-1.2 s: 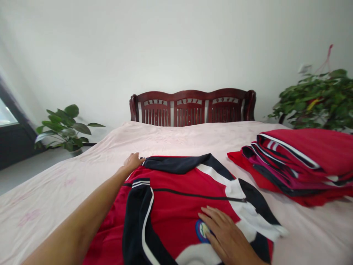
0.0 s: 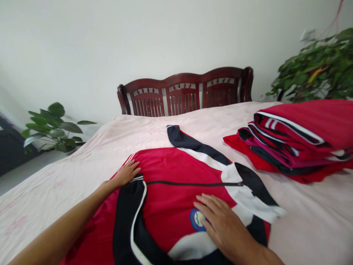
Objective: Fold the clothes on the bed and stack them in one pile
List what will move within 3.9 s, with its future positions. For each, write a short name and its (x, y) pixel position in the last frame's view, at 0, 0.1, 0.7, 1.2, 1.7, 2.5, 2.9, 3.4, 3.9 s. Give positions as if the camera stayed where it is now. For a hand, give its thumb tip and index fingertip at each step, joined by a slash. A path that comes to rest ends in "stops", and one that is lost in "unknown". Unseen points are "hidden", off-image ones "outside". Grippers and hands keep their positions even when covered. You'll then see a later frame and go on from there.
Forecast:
red, navy and white track jacket: (179, 197) (179, 197) (168, 205) (161, 215) (162, 218) (172, 192) (173, 194) (172, 192) (172, 191)
right hand: (206, 219)/(192, 203) (206, 218)/(193, 203) (212, 231)/(202, 219) outside outside (212, 194)/(207, 188) (222, 210)/(213, 187) (224, 206)/(217, 192) (229, 206)/(222, 196)

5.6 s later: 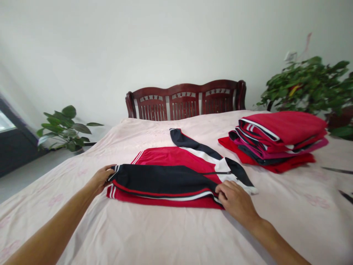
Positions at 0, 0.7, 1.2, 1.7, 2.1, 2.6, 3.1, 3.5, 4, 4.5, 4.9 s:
red, navy and white track jacket: (174, 177) (173, 178) (174, 178) (176, 190) (176, 190) (175, 186) (175, 188) (177, 184) (182, 189) (185, 185) (184, 183)
left hand: (117, 173)/(119, 167) (117, 180)/(117, 173) (124, 184)/(121, 181) (115, 192)/(111, 179) (166, 175)/(168, 166) (150, 158)/(151, 158) (150, 159)/(150, 157) (138, 168)/(140, 170) (169, 169)/(170, 171) (191, 148)/(198, 150) (179, 144)/(183, 140)
right hand: (223, 192)/(217, 194) (233, 201)/(230, 205) (234, 204)/(216, 189) unknown

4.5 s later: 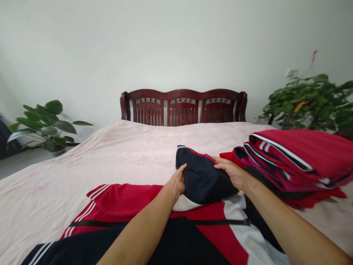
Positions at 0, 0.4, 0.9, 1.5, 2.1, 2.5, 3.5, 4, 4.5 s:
red, navy and white track jacket: (176, 219) (176, 219) (170, 225) (164, 232) (167, 237) (161, 253) (178, 256) (177, 254) outside
left hand: (188, 164)/(196, 168) (172, 159)/(179, 154) (152, 172)/(159, 170) (116, 184)/(115, 184) (111, 196)/(114, 183) (80, 210)/(84, 216) (77, 222)/(93, 203) (69, 232)/(79, 234) (130, 215)/(129, 216)
right hand: (214, 168)/(204, 158) (214, 174)/(208, 169) (211, 185)/(214, 187) (195, 217)/(187, 206) (212, 203)/(213, 187) (178, 207)/(182, 187) (108, 202)/(118, 193) (100, 206)/(113, 194) unknown

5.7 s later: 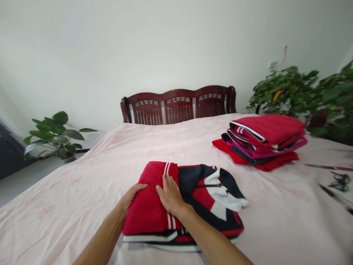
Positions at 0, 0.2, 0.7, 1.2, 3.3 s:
red, navy and white track jacket: (185, 202) (162, 201) (183, 198) (185, 197) (267, 122)
left hand: (149, 186)/(154, 185) (135, 174)/(140, 169) (197, 189)/(195, 176) (195, 203)/(201, 196) (160, 191)/(162, 190)
right hand: (157, 186)/(163, 176) (145, 174)/(146, 170) (192, 168)/(185, 172) (190, 175)/(190, 173) (251, 113)/(250, 113)

